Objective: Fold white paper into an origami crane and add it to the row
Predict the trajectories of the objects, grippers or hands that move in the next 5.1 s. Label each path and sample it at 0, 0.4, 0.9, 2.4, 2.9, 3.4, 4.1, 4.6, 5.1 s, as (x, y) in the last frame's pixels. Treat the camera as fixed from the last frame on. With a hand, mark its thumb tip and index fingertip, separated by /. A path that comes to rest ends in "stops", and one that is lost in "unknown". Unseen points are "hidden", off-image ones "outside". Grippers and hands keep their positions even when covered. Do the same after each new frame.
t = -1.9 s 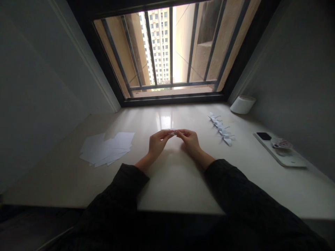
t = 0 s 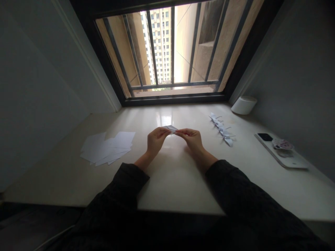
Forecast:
left hand: (171, 133)/(169, 131) (171, 133)/(169, 132) (171, 133)/(169, 132) (173, 133)/(170, 132) (171, 132)/(169, 132) (172, 131)/(161, 129) (167, 130)/(160, 125) (171, 133)/(162, 122) (173, 135)/(173, 129)

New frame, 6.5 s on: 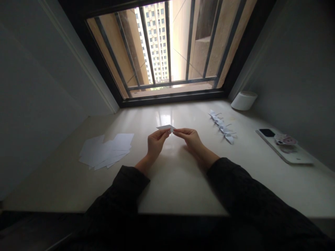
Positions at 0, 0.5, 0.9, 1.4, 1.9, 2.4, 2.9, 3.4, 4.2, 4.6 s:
partly folded white origami paper: (168, 128) (168, 128) (168, 129) (169, 130) (166, 129) (170, 135) (174, 130) stops
left hand: (170, 133)/(170, 129) (169, 133)/(169, 130) (169, 133)/(169, 130) (169, 132)/(164, 129) (166, 129)/(159, 124) (169, 136)/(166, 125) (170, 133)/(170, 132) (169, 133)/(169, 131) (172, 134)/(172, 133) (173, 136)/(173, 133)

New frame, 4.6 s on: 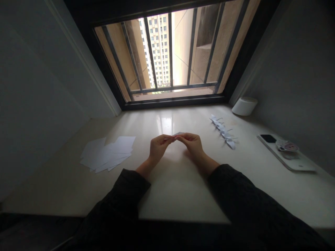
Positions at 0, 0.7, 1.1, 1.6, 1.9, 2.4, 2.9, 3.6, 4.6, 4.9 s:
left hand: (175, 140)/(175, 137) (171, 137)/(170, 135) (173, 138)/(171, 133) (171, 138)/(171, 135) (172, 137)/(170, 133) (172, 138)/(170, 132) (173, 137)/(171, 132) (173, 137)/(172, 133) (173, 137)/(171, 131) (176, 139)/(175, 135)

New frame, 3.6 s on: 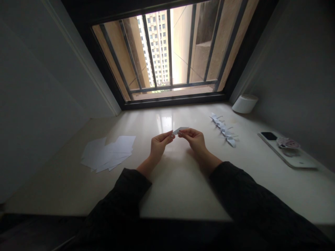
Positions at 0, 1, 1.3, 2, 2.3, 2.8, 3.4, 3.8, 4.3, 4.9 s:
partly folded white origami paper: (178, 130) (178, 131) (178, 132) (178, 133) (179, 133) (182, 133) (183, 132) (184, 130) (175, 134) (173, 135)
left hand: (173, 136)/(172, 131) (173, 136)/(171, 130) (176, 138)/(175, 134) (175, 137)/(175, 139) (176, 138)/(177, 139) (177, 139)/(178, 140) (176, 139)/(177, 142) (170, 136)/(172, 137) stops
right hand: (180, 133)/(181, 131) (180, 133)/(181, 131) (179, 134)/(180, 132) (178, 136)/(186, 134) (179, 134)/(186, 133) (178, 134)/(178, 137) (181, 131)/(181, 135) (184, 130)/(183, 130) (176, 139)/(173, 128) (177, 136)/(175, 134)

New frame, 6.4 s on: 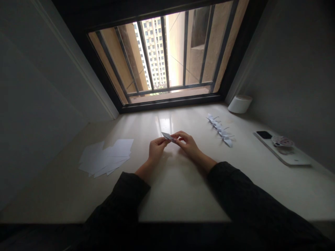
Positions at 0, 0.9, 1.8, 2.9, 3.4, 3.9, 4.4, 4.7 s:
partly folded white origami paper: (168, 137) (169, 137) (175, 137) (171, 138) stops

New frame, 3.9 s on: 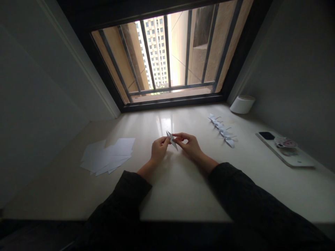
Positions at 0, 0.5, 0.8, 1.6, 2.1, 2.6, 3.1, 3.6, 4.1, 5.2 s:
right hand: (174, 140)/(172, 135) (174, 141)/(172, 136) (175, 140)/(172, 135) (172, 146)/(170, 139) (173, 145)/(173, 143) (172, 145)/(173, 145) (173, 143)/(175, 144) (174, 140)/(174, 138) stops

